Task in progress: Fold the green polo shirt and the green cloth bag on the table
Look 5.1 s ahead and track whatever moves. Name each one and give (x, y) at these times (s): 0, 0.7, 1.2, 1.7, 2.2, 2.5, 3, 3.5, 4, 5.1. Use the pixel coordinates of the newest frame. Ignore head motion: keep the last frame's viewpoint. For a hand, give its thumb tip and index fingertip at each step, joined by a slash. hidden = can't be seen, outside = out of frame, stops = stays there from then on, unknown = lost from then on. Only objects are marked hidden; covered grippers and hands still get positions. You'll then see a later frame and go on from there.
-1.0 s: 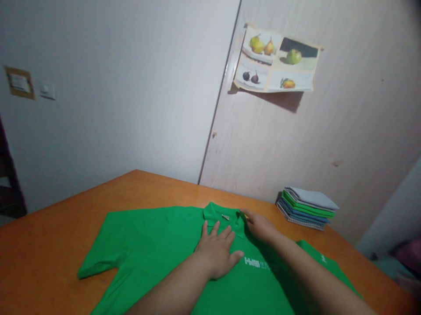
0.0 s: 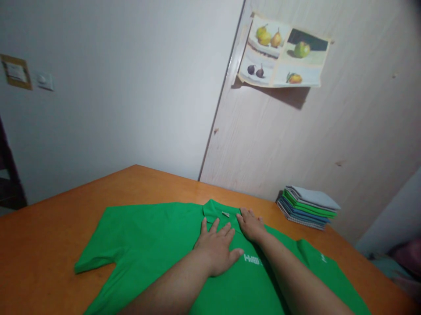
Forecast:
green polo shirt: (221, 278) (224, 273) (221, 269) (222, 270) (219, 271) (218, 271) (216, 270) (221, 274) (221, 272) (224, 274)
right hand: (237, 216)/(240, 209) (233, 218)/(237, 211) (219, 232)/(219, 218) (217, 235)/(218, 222) (217, 235)/(217, 221) (217, 236)/(217, 222) (217, 236)/(217, 222) (242, 218)/(237, 218) (232, 231)/(228, 221) (234, 224)/(232, 222)

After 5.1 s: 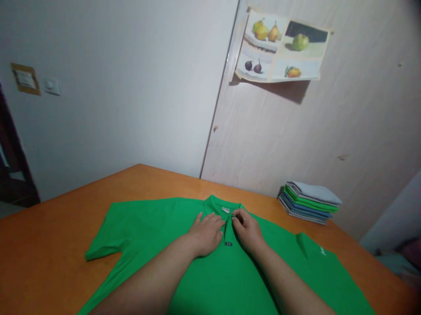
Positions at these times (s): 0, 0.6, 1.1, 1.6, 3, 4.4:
left hand: (223, 234)/(227, 224) (223, 234)/(226, 224) (222, 232)/(227, 226) (227, 238)/(230, 239) (228, 241)/(231, 226) (229, 240)/(230, 227)
right hand: (234, 219)/(231, 217) (230, 222)/(231, 224) (229, 223)/(228, 224) (229, 224)/(227, 223) (232, 221)/(228, 219) (264, 210)/(263, 211)

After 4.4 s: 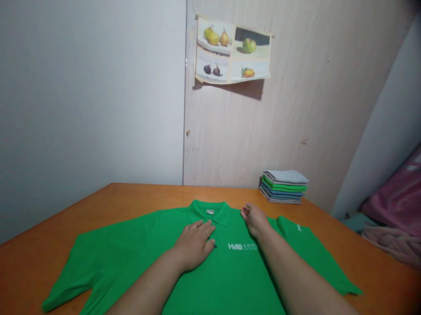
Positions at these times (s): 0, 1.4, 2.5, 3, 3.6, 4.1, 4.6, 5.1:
left hand: (215, 243)/(215, 229) (214, 243)/(215, 229) (215, 243)/(215, 228) (214, 243)/(215, 228) (214, 243)/(216, 229) (203, 234)/(204, 227) (204, 234)/(205, 222) (203, 232)/(205, 231)
right hand: (246, 204)/(245, 205) (253, 201)/(250, 204) (258, 203)/(256, 203) (270, 200)/(267, 201) (223, 212)/(222, 213) (218, 225)/(215, 225) (215, 227)/(210, 226) (213, 225)/(209, 221)

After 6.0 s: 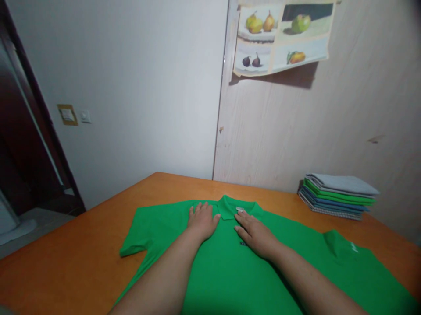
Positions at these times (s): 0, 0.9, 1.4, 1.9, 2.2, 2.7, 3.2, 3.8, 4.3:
left hand: (219, 215)/(211, 208) (212, 207)/(213, 205) (215, 208)/(213, 201) (217, 208)/(214, 201) (219, 209)/(214, 201) (220, 205)/(216, 199) (230, 216)/(232, 220) (235, 222)/(240, 221) (239, 229)/(238, 222)

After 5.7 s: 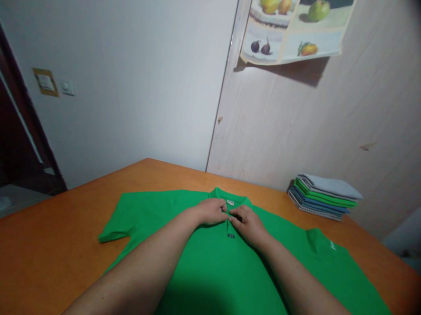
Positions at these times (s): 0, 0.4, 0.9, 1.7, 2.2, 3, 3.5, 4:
left hand: (226, 218)/(224, 215) (224, 219)/(224, 216) (227, 217)/(227, 220) (220, 213)/(225, 215) (229, 218)/(228, 217) (230, 221)/(235, 216) stops
right hand: (229, 219)/(227, 215) (227, 222)/(228, 214) (226, 226)/(227, 215) (224, 234)/(235, 226) (229, 228)/(236, 224) (246, 209)/(242, 208) (238, 213)/(243, 204) (265, 207)/(276, 207)

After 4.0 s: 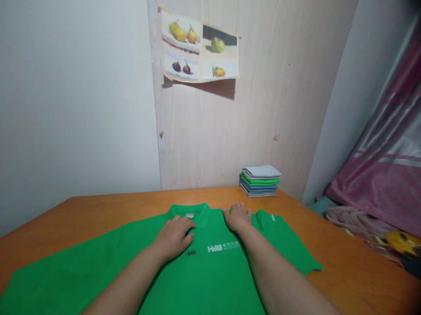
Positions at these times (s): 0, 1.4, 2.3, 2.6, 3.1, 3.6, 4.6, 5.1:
green polo shirt: (193, 273) (194, 280) (194, 284) (190, 280) (191, 279) (194, 275) stops
left hand: (192, 236)/(196, 231) (193, 235)/(196, 231) (214, 248)/(213, 230) stops
right hand: (223, 209)/(232, 204) (215, 213)/(222, 207) (220, 212)/(224, 209) (206, 220)/(208, 217) (227, 234)/(233, 221) (266, 221)/(268, 216) (244, 219)/(249, 212) (241, 221)/(249, 214)

